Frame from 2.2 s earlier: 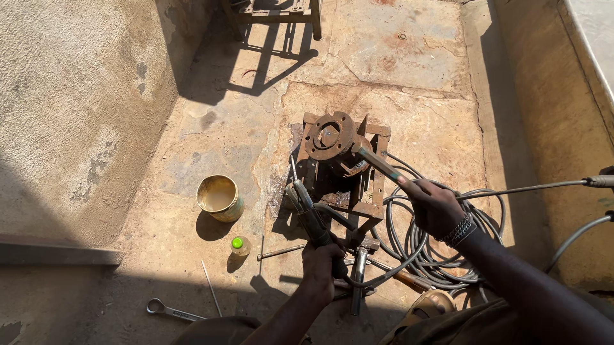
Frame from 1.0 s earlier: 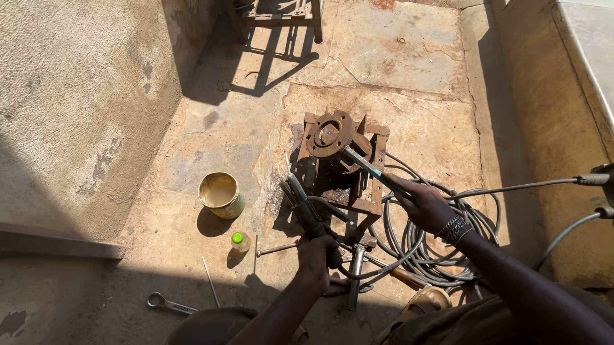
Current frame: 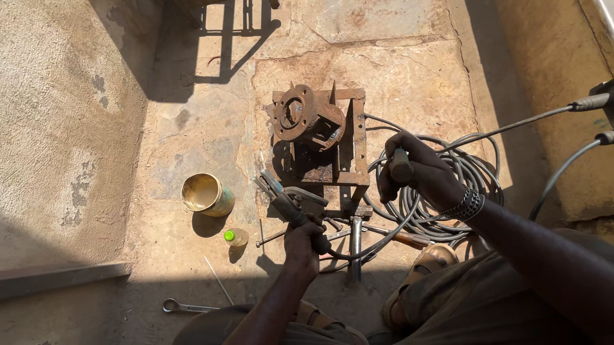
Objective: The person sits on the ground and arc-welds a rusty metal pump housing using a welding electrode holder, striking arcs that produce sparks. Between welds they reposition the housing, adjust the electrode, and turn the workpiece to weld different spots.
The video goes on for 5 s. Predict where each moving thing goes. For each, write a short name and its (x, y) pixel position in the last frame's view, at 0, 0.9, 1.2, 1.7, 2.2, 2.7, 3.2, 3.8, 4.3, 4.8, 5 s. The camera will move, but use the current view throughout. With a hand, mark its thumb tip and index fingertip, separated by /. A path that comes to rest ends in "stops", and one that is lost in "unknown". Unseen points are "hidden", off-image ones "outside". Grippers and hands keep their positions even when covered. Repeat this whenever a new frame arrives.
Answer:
teal-painted steel chisel: (400, 165) (433, 106) (431, 107) (440, 122) (397, 114) (396, 102) (367, 152) (369, 136) (374, 140) (384, 142) (361, 142)
welding electrode holder with cable: (292, 211) (290, 215) (290, 213) (291, 216) (292, 212) (294, 210) (300, 208) (307, 204) (306, 204) stops
left hand: (320, 229)/(311, 218) (320, 234)/(311, 221) (320, 234)/(311, 222) (320, 235)/(311, 223) (317, 228)/(310, 216) (322, 226)/(314, 216) (330, 226)/(323, 217) (337, 225)/(329, 217) (337, 224)/(329, 215) (332, 224)/(326, 215) (330, 220)/(320, 211)
right hand: (403, 161)/(390, 153) (444, 97)/(438, 93) (443, 95)/(436, 103) (419, 128)/(438, 111) (391, 141)/(390, 122) (401, 127)/(396, 123) (382, 160)/(379, 150) (387, 158)/(365, 137) (392, 152)/(382, 133) (393, 153)/(377, 138) (382, 153)/(367, 137)

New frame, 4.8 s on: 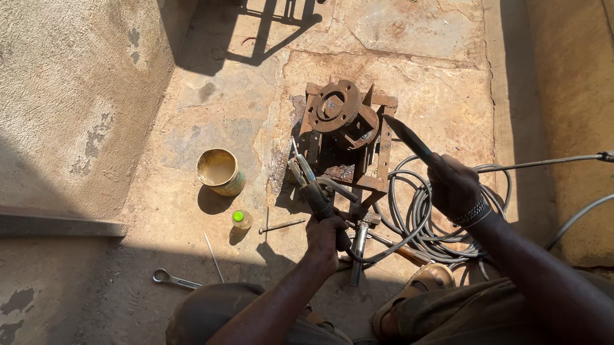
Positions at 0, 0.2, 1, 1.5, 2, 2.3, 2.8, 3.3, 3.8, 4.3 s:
teal-painted steel chisel: (422, 152) (390, 149) (405, 148) (392, 149) (391, 148) (377, 189) (349, 225) (333, 217) stops
welding electrode holder with cable: (316, 199) (316, 197) (317, 198) (314, 199) (315, 197) (314, 199) (320, 193) (419, 160) (445, 151) (415, 147)
left hand: (343, 224)/(337, 214) (341, 220)/(333, 209) (342, 224)/(335, 212) (337, 222)/(331, 212) (340, 220)/(334, 211) (340, 224)/(334, 213) (345, 215)/(336, 206) (401, 237)/(406, 211) (359, 291)/(363, 263) (351, 294)/(355, 269)
right hand: (425, 165)/(415, 147) (409, 164)/(397, 145) (409, 157)/(398, 137) (408, 164)/(393, 143) (408, 160)/(394, 137) (393, 196)/(384, 183) (351, 229)/(338, 214) (430, 203)/(440, 177) (456, 181)/(468, 148) (428, 173)/(428, 147)

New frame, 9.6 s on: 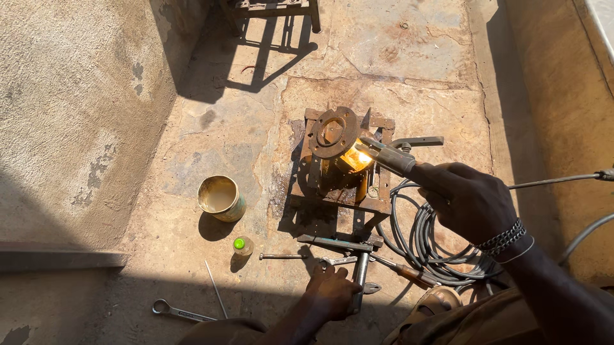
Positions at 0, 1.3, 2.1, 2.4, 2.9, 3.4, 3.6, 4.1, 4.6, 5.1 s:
teal-painted steel chisel: (335, 243) (339, 245) (408, 186) (408, 168) (401, 168) (400, 170) (401, 162) (428, 151) (434, 158) (406, 164)
welding electrode holder with cable: (409, 168) (311, 237) (322, 226) (322, 222) (315, 227) (319, 225) (320, 223) (319, 223) (322, 223) (317, 225)
left hand: (352, 308)/(358, 290) (341, 260)/(328, 247) (352, 256)/(343, 244) (352, 254)/(342, 241) (347, 256)/(338, 242) (349, 254)/(340, 241) (351, 252)/(343, 240) (348, 251)/(340, 238) stops
right hand: (421, 193)/(413, 167) (350, 252)/(346, 236) (421, 206)/(425, 195) (421, 186)/(417, 165) (419, 188)/(408, 173) (417, 183)/(403, 165) (424, 185)/(413, 168) (442, 182)/(440, 163) (438, 180)/(436, 160) (415, 180)/(402, 162)

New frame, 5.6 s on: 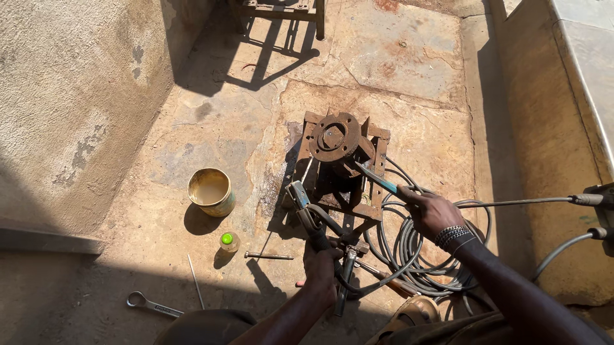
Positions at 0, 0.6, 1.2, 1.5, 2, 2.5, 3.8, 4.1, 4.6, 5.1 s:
teal-painted steel chisel: (390, 187) (399, 174) (445, 167) (396, 173) (399, 167) (414, 166) (390, 182) (425, 180) (413, 177) (399, 178)
left hand: (340, 255)/(331, 244) (342, 252)/(333, 239) (338, 252)/(328, 240) (339, 250)/(329, 239) (339, 248)/(331, 237) (336, 247)/(326, 234) (334, 242)/(323, 229) stops
right hand: (409, 198)/(397, 179) (429, 201)/(416, 180) (453, 194)/(457, 174) (418, 200)/(405, 176) (429, 202)/(420, 177) (435, 201)/(428, 177) (409, 201)/(398, 179) (420, 197)/(416, 176) (419, 201)/(411, 179) (417, 201)/(410, 179)

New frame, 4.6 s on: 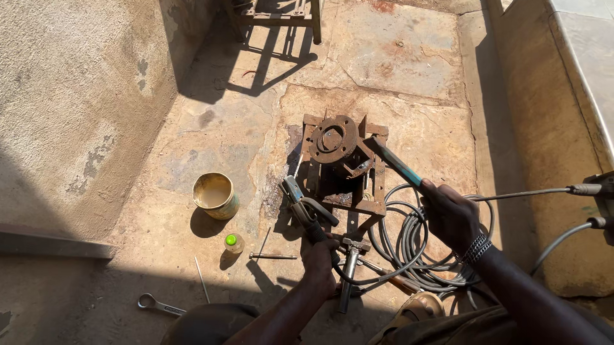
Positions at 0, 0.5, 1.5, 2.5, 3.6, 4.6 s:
teal-painted steel chisel: (409, 174) (396, 176) (405, 176) (412, 171) (331, 234) (317, 242)
welding electrode holder with cable: (308, 220) (309, 219) (305, 222) (305, 219) (307, 223) (451, 188)
left hand: (337, 245)/(327, 234) (337, 242)/(325, 229) (333, 245)/(321, 233) (335, 242)/(322, 228) (335, 245)/(322, 231) (352, 311)/(354, 272)
right hand: (416, 197)/(407, 176) (414, 198)/(407, 176) (419, 198)/(412, 177) (427, 192)/(424, 173) (336, 245)/(327, 236) (452, 216)/(455, 188)

